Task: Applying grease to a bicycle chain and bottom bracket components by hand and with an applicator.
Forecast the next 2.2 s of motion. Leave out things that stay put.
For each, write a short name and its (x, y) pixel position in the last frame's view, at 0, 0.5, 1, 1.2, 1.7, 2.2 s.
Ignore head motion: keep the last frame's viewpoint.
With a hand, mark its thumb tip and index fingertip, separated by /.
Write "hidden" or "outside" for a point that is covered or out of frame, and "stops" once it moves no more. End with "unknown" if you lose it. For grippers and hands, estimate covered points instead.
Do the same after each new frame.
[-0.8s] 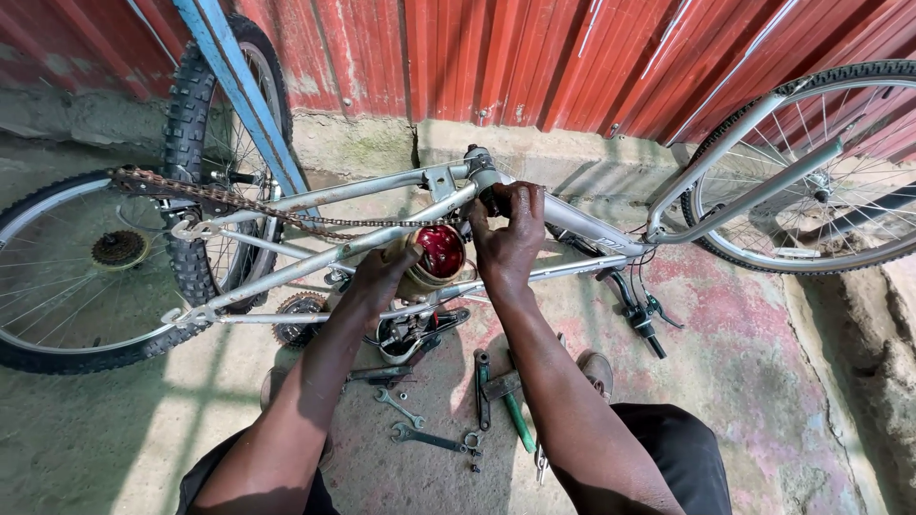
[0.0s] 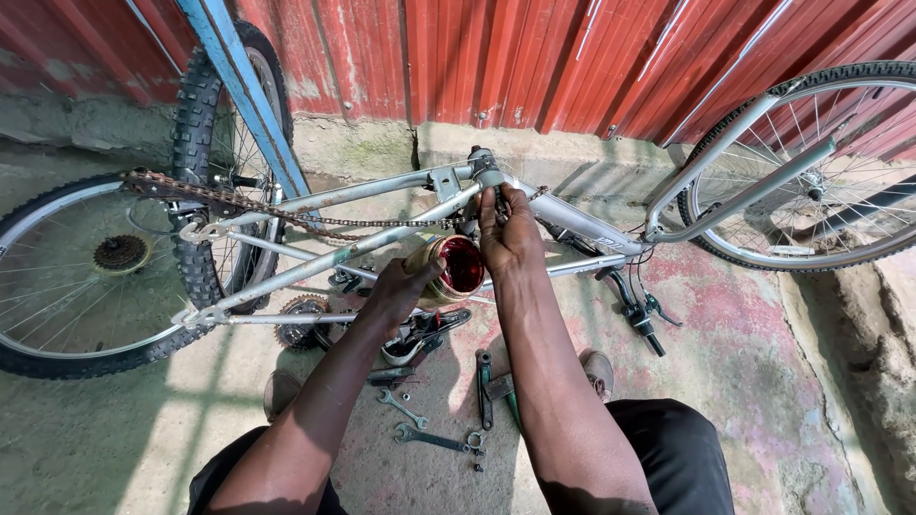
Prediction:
right hand: (504, 184)/(502, 189) (522, 198)/(501, 197) (483, 203)/(504, 188) (481, 190)/(515, 190) (508, 186)/(510, 198) (490, 193)/(509, 191)

